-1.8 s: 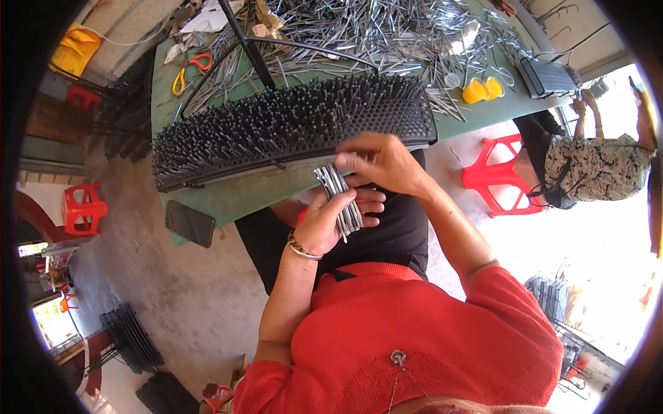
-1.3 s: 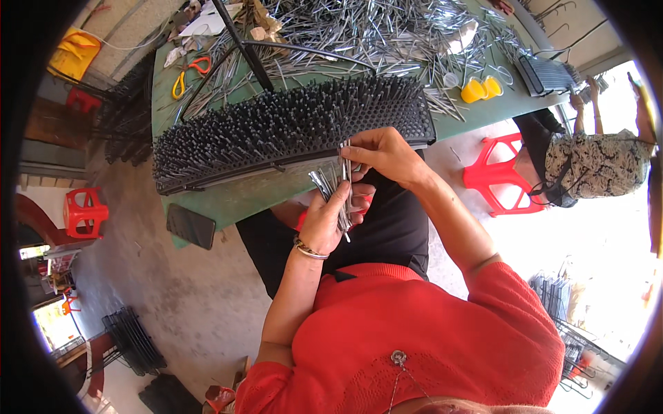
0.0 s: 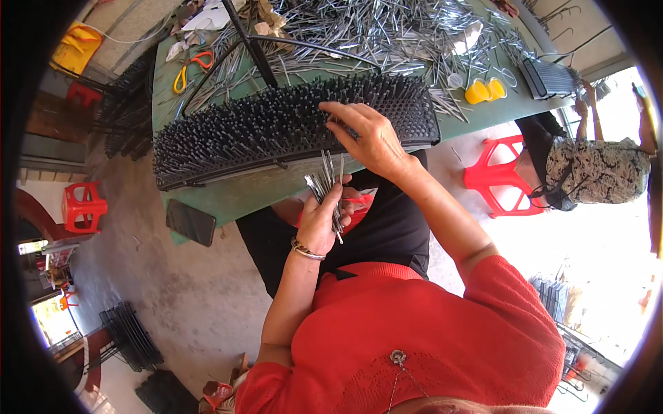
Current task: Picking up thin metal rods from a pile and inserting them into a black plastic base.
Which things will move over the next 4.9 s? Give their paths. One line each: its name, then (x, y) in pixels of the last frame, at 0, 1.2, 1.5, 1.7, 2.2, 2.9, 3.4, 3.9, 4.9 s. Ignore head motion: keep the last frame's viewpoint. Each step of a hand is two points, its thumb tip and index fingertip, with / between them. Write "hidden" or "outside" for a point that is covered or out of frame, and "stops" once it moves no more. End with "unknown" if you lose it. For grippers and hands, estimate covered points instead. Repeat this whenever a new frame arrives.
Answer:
bundle of thin metal rods: (329, 197) (359, 186) (361, 181) (360, 180) (361, 183) (367, 178) (360, 185) (358, 191) (356, 184)
few thin metal rods: hidden (377, 114) (371, 93) (373, 97) hidden hidden hidden hidden hidden
few thin metal rods: hidden hidden hidden hidden hidden (379, 146) (384, 106) (371, 114) hidden
left hand: (336, 185)/(348, 180) (372, 165)/(386, 164) (377, 168)/(388, 165) (374, 167)/(385, 165) (378, 171)/(385, 166) (383, 168)/(395, 165) (375, 182)/(387, 172) (366, 188)/(381, 179) (371, 181)/(381, 175)
right hand: (332, 126)/(327, 110) (380, 101)/(380, 92) (360, 95)/(363, 80) (358, 97)/(360, 82) (355, 106)/(352, 85) (376, 143)/(373, 144) (366, 102)/(370, 92) (356, 113)/(358, 98) (354, 118)/(356, 109)

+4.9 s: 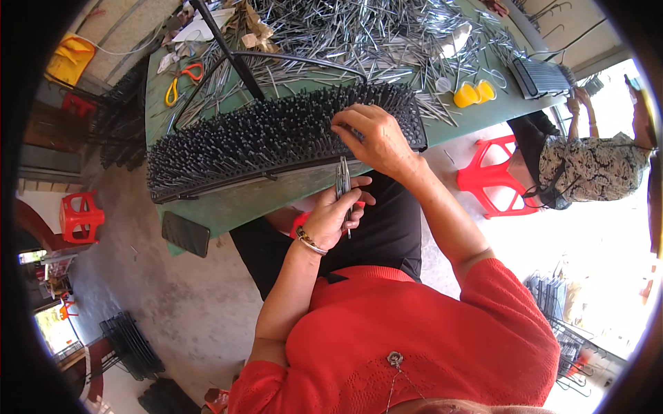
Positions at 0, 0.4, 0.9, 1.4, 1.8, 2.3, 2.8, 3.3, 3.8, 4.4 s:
bundle of thin metal rods: (344, 194) (343, 193) (344, 192) (354, 186) (355, 181) (352, 189) (353, 181) (372, 172) (369, 177) (370, 169)
few thin metal rods: hidden hidden hidden (364, 154) (369, 109) hidden hidden hidden hidden hidden
left hand: (359, 190)/(369, 184) (354, 183)/(368, 180) (354, 182)/(369, 178) (367, 174)/(381, 172) (366, 166)/(380, 166) (364, 176)/(378, 177) (367, 167)/(382, 168) (386, 162)/(396, 167) (378, 171)/(390, 169) (375, 164)/(388, 163)
right hand: (340, 128)/(341, 120) (340, 122)/(338, 107) (345, 126)/(345, 113) (365, 144)/(360, 143) (381, 91)/(376, 79) (364, 109)/(356, 98) (371, 130)/(370, 117) (388, 99)/(393, 78) (376, 97)/(379, 77) (378, 152)/(381, 152)

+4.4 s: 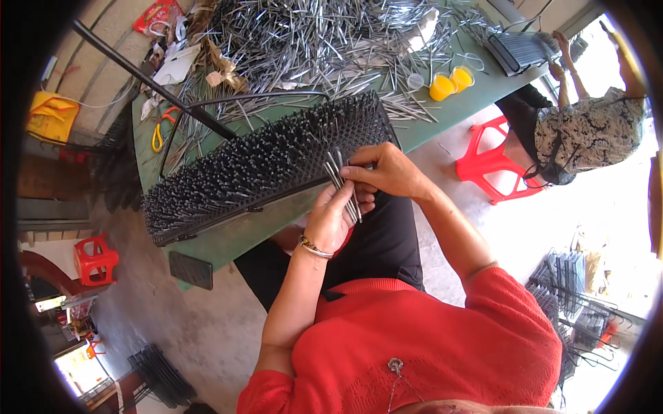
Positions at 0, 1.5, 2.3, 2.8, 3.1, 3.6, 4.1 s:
bundle of thin metal rods: (344, 189) (352, 192) (365, 178) (373, 134) hidden hidden hidden
left hand: (347, 183)/(362, 179) (352, 178)/(370, 175) (370, 181)/(386, 181) (368, 175)/(376, 168) (370, 189)/(375, 179) (370, 194)/(376, 185) (367, 194)/(373, 185)
right hand: (349, 171)/(353, 169) (345, 123)/(342, 112) (361, 166)/(363, 165) (378, 118)/(377, 111) (367, 104)/(368, 93) (364, 115)/(361, 105) (365, 106)/(365, 84)

